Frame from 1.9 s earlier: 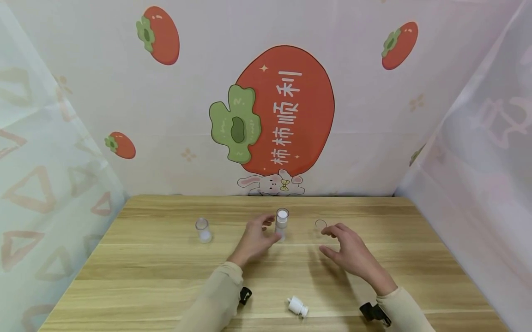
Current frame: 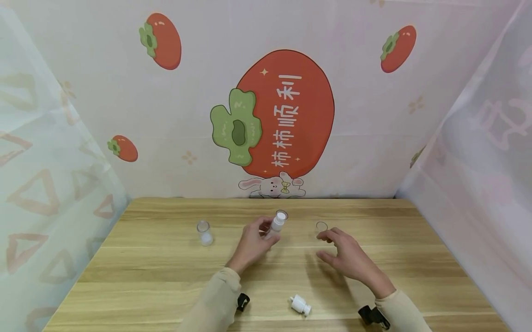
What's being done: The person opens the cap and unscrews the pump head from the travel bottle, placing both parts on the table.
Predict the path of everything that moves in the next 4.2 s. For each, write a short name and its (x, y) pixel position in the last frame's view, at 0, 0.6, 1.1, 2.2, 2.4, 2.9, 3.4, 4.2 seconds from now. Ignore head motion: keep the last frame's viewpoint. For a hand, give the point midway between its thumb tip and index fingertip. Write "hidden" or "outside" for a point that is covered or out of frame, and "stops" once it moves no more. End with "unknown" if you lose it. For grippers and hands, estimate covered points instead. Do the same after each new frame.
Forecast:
clear plastic cap: (280, 219) (285, 225) (285, 228) (289, 241) stops
white pump head: (278, 221) (283, 226) (281, 229) (287, 242) (288, 243) stops
left hand: (274, 229) (273, 234) (271, 237) (273, 246) (274, 246) stops
right hand: (314, 247) (307, 246) (305, 246) (289, 244) (286, 243) stops

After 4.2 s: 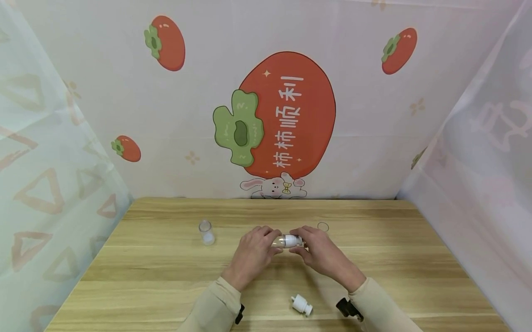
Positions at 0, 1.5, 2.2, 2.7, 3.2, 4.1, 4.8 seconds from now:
clear travel bottle: (276, 243) (276, 242) (278, 246) (278, 246) (277, 244) (269, 241) (260, 242)
clear plastic cap: (295, 241) (295, 241) (296, 244) (296, 244) (297, 242) (304, 238) (316, 235)
white pump head: (293, 241) (293, 241) (293, 244) (294, 244) (294, 242) (286, 239) (277, 237)
left hand: (278, 244) (280, 245) (281, 247) (281, 247) (281, 246) (272, 244) (264, 244)
right hand: (286, 244) (287, 244) (288, 247) (288, 246) (288, 246) (296, 241) (309, 238)

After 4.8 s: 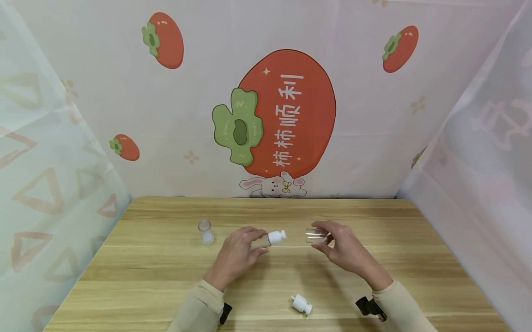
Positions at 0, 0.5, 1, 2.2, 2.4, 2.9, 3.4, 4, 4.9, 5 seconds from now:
clear travel bottle: (259, 242) (259, 242) (258, 242) (260, 242) (260, 241) (262, 242) (268, 244) (273, 247) stops
clear plastic cap: (316, 235) (321, 239) (325, 244) (326, 252) (326, 251) (326, 249) (326, 249) hidden hidden hidden
white pump head: (277, 237) (276, 236) (274, 235) (276, 235) (276, 235) (279, 236) (285, 239) (291, 244) stops
left hand: (263, 243) (263, 243) (262, 243) (263, 242) (264, 243) (265, 243) (272, 246) (276, 249) stops
right hand: (309, 238) (314, 240) (317, 247) (318, 254) (318, 253) (316, 245) (306, 242) (291, 247) (282, 249) (282, 249)

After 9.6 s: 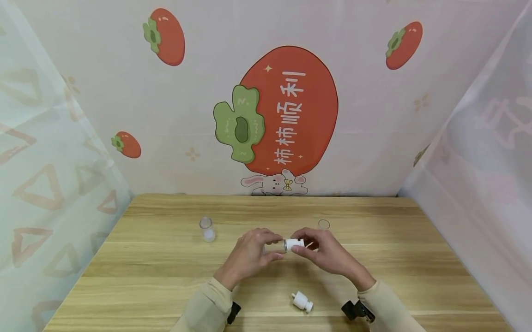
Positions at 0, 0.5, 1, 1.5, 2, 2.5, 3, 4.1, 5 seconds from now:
white pump head: (294, 244) (296, 244) (300, 244) (309, 243) (325, 237) (341, 234) (341, 239) (338, 243) (337, 243)
left hand: (280, 250) (281, 251) (280, 251) (277, 249) (277, 249) (276, 249) (275, 249) (274, 250) (270, 246)
right hand: (287, 247) (290, 248) (294, 247) (299, 246) (316, 239) (333, 234) (336, 241) (331, 246) (338, 238)

